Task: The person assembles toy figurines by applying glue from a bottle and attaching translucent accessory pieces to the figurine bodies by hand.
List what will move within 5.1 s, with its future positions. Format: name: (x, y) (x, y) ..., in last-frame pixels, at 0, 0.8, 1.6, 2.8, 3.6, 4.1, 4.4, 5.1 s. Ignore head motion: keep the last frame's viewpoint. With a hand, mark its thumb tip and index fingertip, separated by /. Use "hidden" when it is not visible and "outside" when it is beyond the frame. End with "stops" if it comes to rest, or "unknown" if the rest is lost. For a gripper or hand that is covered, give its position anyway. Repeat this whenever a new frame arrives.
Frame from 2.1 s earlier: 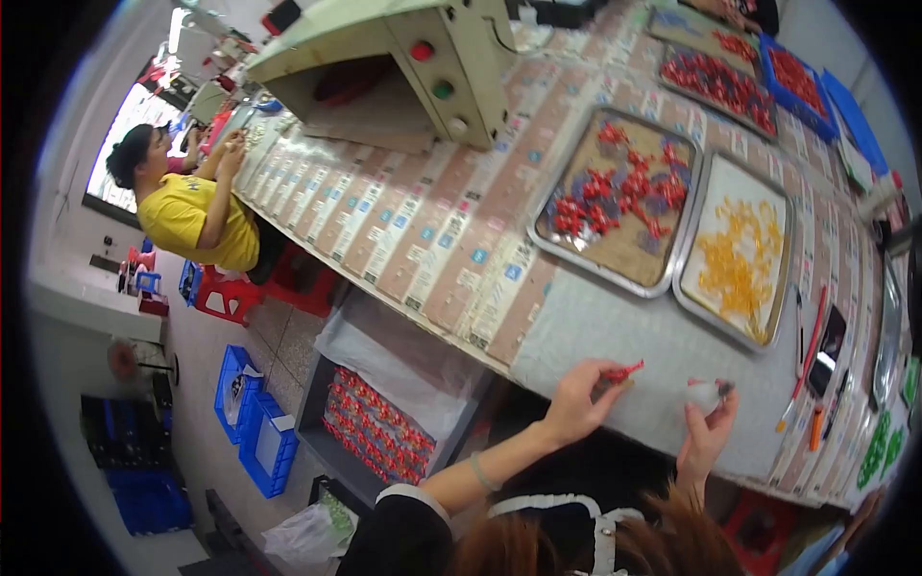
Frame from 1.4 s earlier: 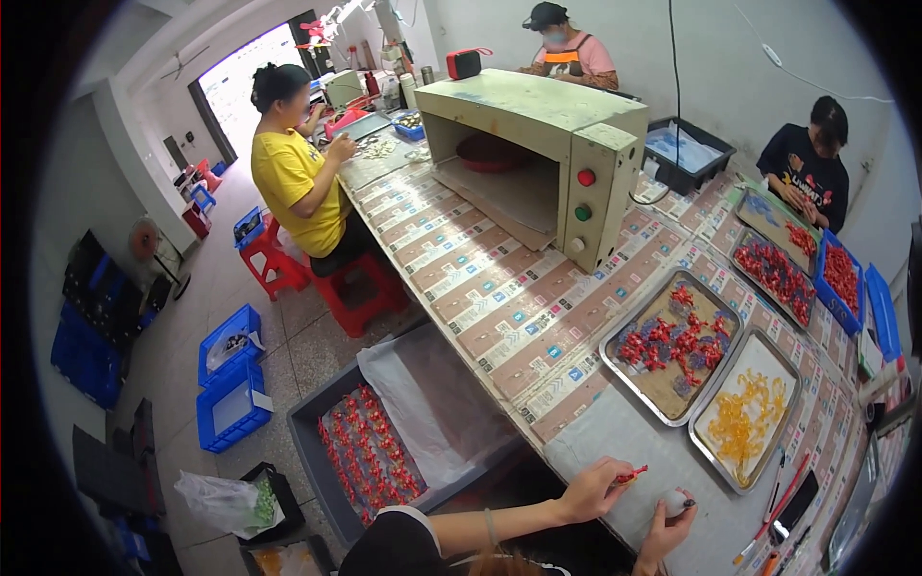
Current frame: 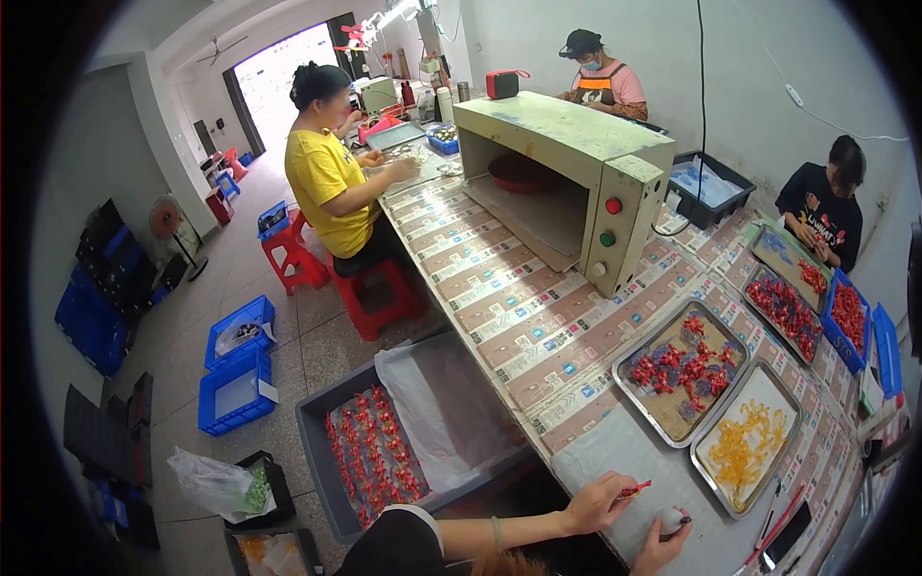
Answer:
red toy figurine with translucent yellow accessory: (630, 492) (630, 492) (634, 531) hidden hidden outside outside outside
translucent white glue bottle: (670, 520) (670, 519) (675, 522) hidden (649, 574) outside outside outside
left hand: (630, 499)/(633, 484) (633, 496)/(639, 480) (628, 546)/(643, 532) outside outside outside outside outside
right hand: (660, 518)/(681, 511) (661, 516)/(685, 510) (667, 519)/(682, 509) (659, 558)/(667, 544) (688, 568)/(691, 558) (679, 561)/(677, 560) (669, 556)/(670, 552) outside

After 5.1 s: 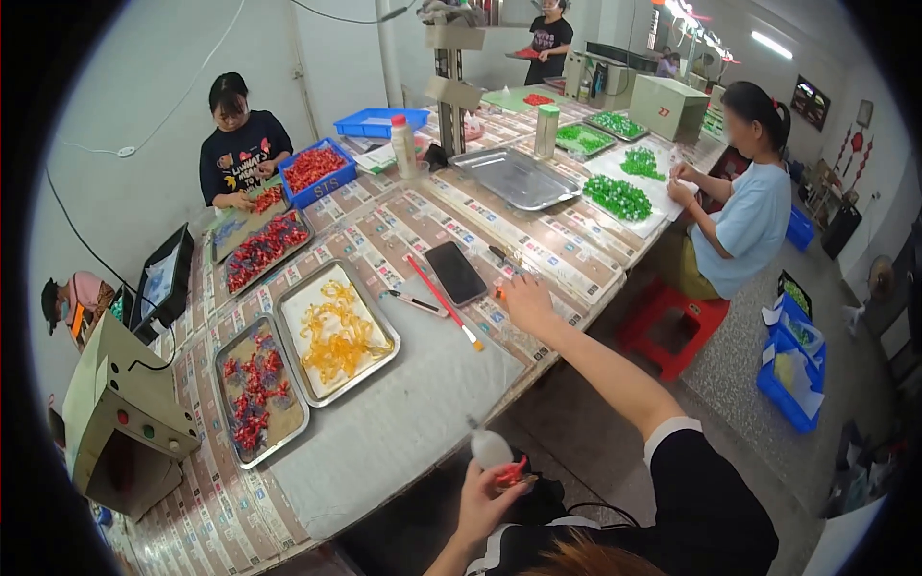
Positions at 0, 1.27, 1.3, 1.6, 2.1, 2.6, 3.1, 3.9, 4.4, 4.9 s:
red toy figurine with translucent yellow accessory: (511, 475) (559, 439) stops
translucent white glue bottle: (491, 452) (542, 426) stops
orange lighter: (500, 292) (545, 406) (544, 406) (543, 404) (543, 405) (546, 406) (545, 405) (547, 405) (547, 404) (575, 414)
left hand: (525, 486)/(519, 468) (566, 444)/(565, 440) stops
right hand: (512, 297)/(508, 286) (539, 387)/(540, 406) (539, 387)/(539, 405) (539, 389)/(540, 403) (539, 390)/(540, 407) (542, 395)/(546, 403) (541, 391)/(544, 401) (544, 390)/(546, 400) (544, 390)/(547, 401) (561, 397)/(570, 412)

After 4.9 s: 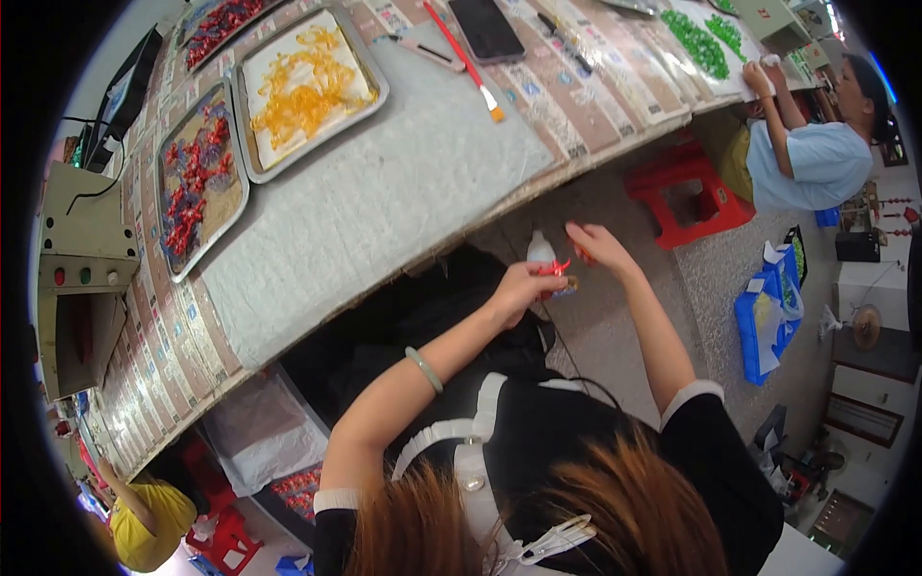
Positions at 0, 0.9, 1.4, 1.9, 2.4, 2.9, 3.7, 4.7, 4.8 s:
red toy figurine with translucent yellow accessory: (559, 272) (563, 294) (573, 313) (510, 298) (507, 295) (431, 283) (300, 262) stops
translucent white glue bottle: (540, 252) (551, 272) (576, 279) (588, 246) (582, 234) (581, 233) (392, 205) (327, 201) (328, 200)
orange lighter: (582, 252) (586, 90) stops
left hand: (562, 284)/(562, 278) (571, 307)/(575, 298) (571, 330)/(583, 313) (509, 314)/(520, 292) (505, 310)/(513, 287) unknown
right hand: (571, 225)/(574, 248) (629, 152)/(631, 143) (596, 276)/(547, 264) (572, 255)/(580, 236) (566, 246)/(578, 222) (565, 246)/(578, 224) (427, 202)/(416, 185) (360, 199)/(367, 181) (360, 198)/(369, 180)

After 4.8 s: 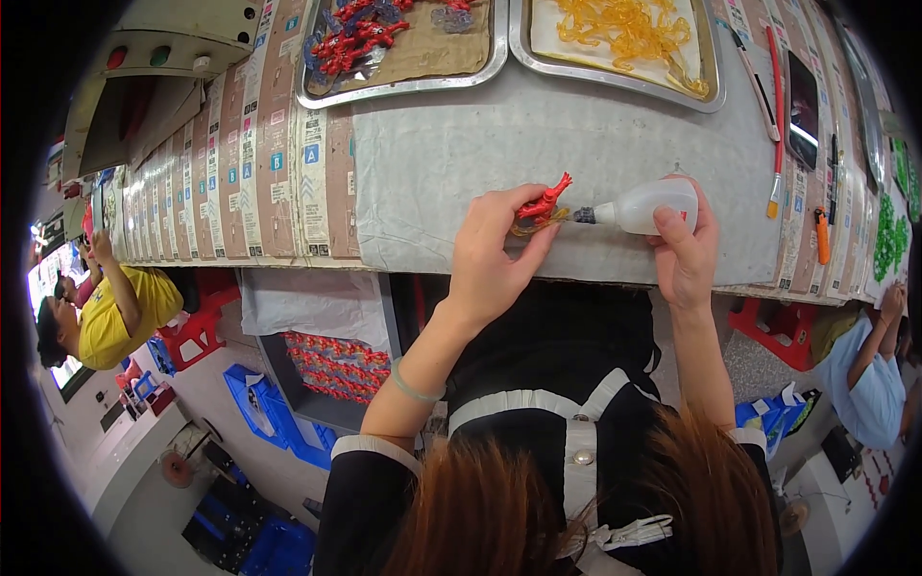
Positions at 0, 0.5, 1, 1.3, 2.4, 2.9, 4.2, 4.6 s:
red toy figurine with translucent yellow accessory: (540, 209) (539, 209) (537, 209) (539, 217) (548, 292) (558, 302) (569, 299) (570, 308)
translucent white glue bottle: (655, 207) (655, 207) (683, 213) (722, 230) (731, 172) stops
right hand: (660, 208)/(664, 182) (657, 212)/(662, 184) (690, 214)/(688, 185) (741, 241)/(725, 201) (583, 308)/(589, 285) (588, 313)/(591, 294) (593, 328)/(607, 310) (596, 334)/(610, 317)

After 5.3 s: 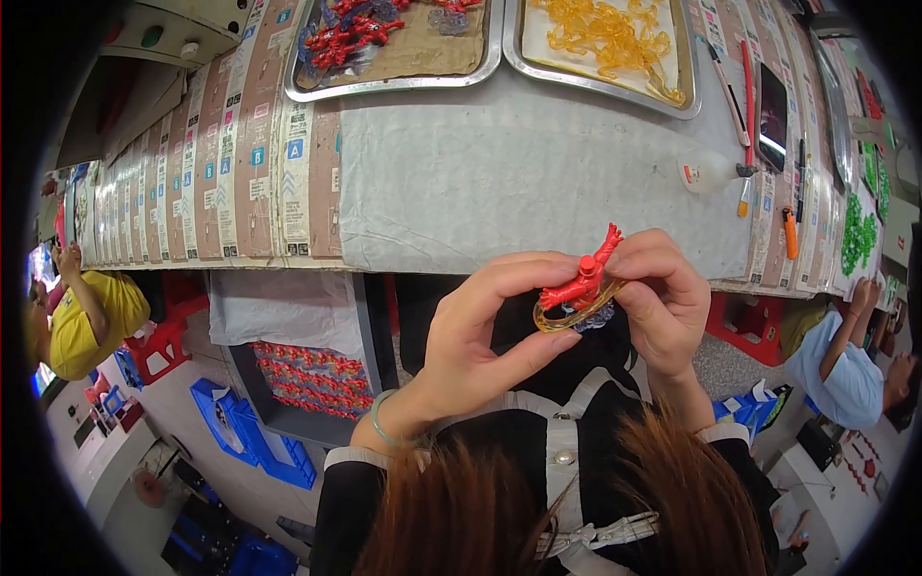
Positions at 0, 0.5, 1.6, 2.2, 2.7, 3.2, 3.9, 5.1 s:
red toy figurine with translucent yellow accessory: (582, 288) (573, 292) (469, 197) (494, 195) (490, 187) (491, 182) (514, 181) (505, 192)
left hand: (571, 343)/(567, 272) (566, 344)/(560, 279) (474, 218)/(459, 174) (503, 216)/(496, 177) (494, 202)/(479, 169) (517, 199)/(505, 169) (534, 196)/(518, 169) (508, 212)/(511, 160)
right hand: (614, 293)/(613, 272) (605, 297)/(604, 273) (625, 267)/(620, 243) unknown

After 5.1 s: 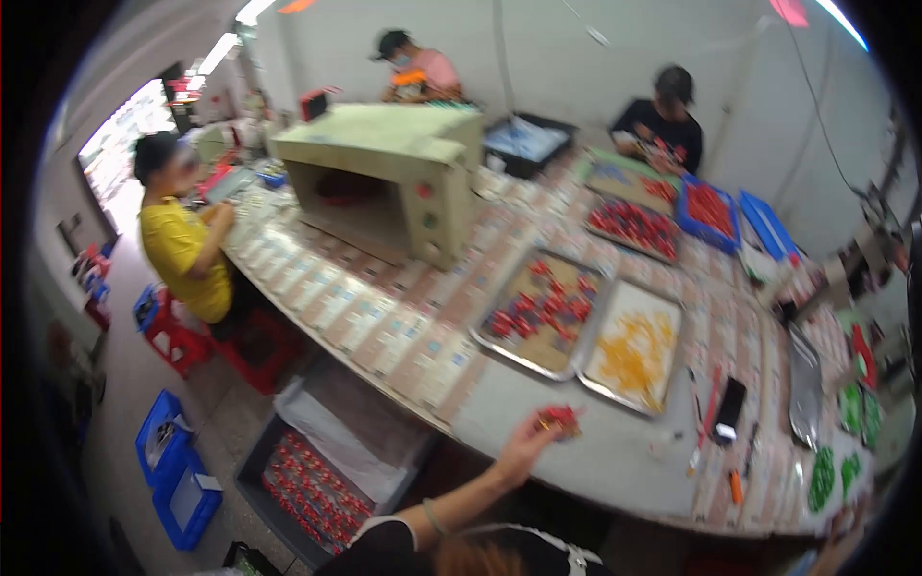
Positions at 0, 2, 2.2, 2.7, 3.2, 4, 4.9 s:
red toy figurine with translucent yellow accessory: (560, 420) (605, 465) (605, 467) (601, 465) (598, 466) (406, 427) hidden
left hand: (559, 427)/(567, 410) (601, 485)/(605, 454) (599, 485)/(604, 457) (594, 486)/(607, 455) (592, 488)/(605, 455) (403, 446)/(401, 432) (395, 419)/(389, 407)

